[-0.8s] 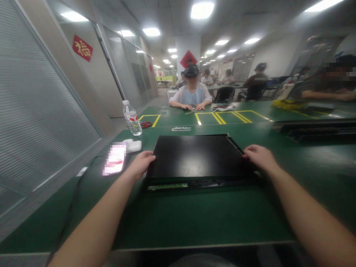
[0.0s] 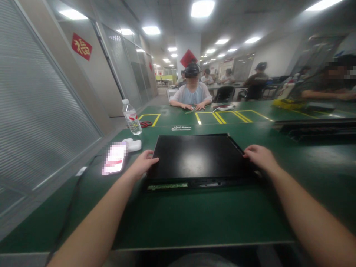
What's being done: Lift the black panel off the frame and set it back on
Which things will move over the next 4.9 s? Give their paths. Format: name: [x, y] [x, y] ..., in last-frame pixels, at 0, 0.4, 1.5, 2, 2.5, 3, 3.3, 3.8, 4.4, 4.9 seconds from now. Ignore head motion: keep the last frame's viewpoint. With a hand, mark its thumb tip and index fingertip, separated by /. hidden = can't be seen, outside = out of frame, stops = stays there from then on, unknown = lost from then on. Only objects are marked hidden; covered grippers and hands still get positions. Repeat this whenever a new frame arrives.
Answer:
left hand: [159, 159]/[157, 154] [160, 156]/[157, 151] [160, 163]/[158, 161] [160, 163]/[158, 161] [159, 163]/[158, 162] [158, 163]/[157, 160] [159, 164]/[158, 160] [159, 162]/[158, 162] [154, 160]/[152, 160] [153, 161]/[151, 166]

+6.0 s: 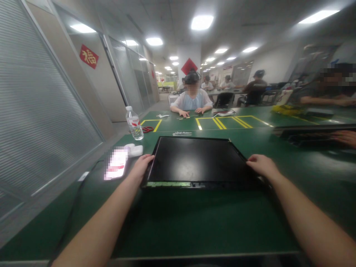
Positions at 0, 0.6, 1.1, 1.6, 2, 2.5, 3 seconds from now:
black flat panel: [199, 159] [199, 159] [199, 157] [199, 159] [199, 158] [199, 154] [200, 149]
left hand: [154, 157]/[152, 156] [156, 158]/[153, 154] [159, 157]/[154, 152] [156, 164]/[160, 156] [160, 158]/[160, 155] [162, 158]/[158, 148] [158, 155]/[155, 145]
right hand: [248, 163]/[247, 164] [248, 163]/[247, 164] [248, 164]/[247, 164] [248, 163]/[247, 164] [248, 163]/[247, 164] [245, 155]/[248, 152] [247, 149]/[243, 150]

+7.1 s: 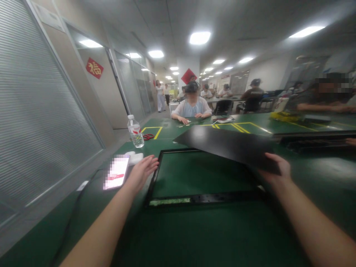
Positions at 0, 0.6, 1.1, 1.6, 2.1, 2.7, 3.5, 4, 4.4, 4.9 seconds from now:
black flat panel: [228, 145] [196, 160] [195, 164] [197, 166] [198, 166] [198, 168] [199, 169] stops
left hand: [153, 158]/[155, 157] [147, 163]/[153, 155] [152, 171]/[152, 161] [156, 174]/[154, 164] [158, 175]/[156, 165] [160, 177]/[157, 167] [164, 175]/[161, 167] [164, 175]/[161, 167] [164, 175]/[160, 167] [164, 177]/[161, 172]
right hand: [263, 155]/[265, 152] [240, 166]/[235, 162] [244, 164]/[244, 160] [247, 163]/[246, 161] [247, 164]/[245, 163] [246, 166]/[244, 166] stops

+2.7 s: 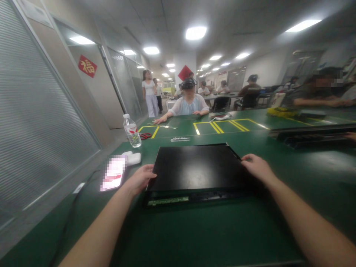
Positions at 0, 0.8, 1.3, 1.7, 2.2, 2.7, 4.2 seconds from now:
left hand: [157, 177]/[155, 167] [161, 175]/[159, 167] [162, 174]/[159, 167] [162, 174]/[158, 166] [162, 177]/[159, 171] [161, 177]/[159, 175] [159, 177]/[158, 171]

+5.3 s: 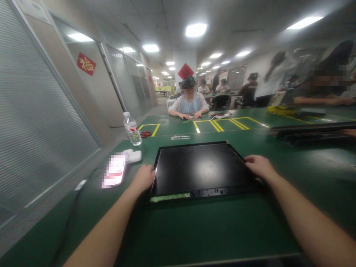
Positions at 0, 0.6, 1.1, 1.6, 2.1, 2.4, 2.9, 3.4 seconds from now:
black flat panel: [199, 166] [198, 164] [198, 163] [198, 162] [198, 161] [197, 160] [197, 159] [197, 156]
left hand: [153, 170]/[154, 175] [155, 166]/[151, 166] [159, 165]/[154, 160] [160, 165]/[160, 160] [161, 165]/[159, 158] [161, 166]/[159, 158] [161, 164]/[158, 156] [159, 162]/[155, 153]
right hand: [247, 165]/[244, 162] [248, 165]/[244, 162] [248, 164]/[243, 162] [247, 164]/[243, 162] [247, 164]/[243, 162] [247, 164]/[243, 162] [245, 163]/[241, 157] [242, 155]/[239, 156]

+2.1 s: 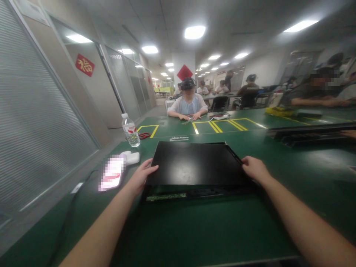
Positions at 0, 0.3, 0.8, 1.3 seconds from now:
right hand: [245, 166]/[241, 163] [245, 165]/[241, 163] [243, 164]/[239, 158] [240, 156]/[237, 157]

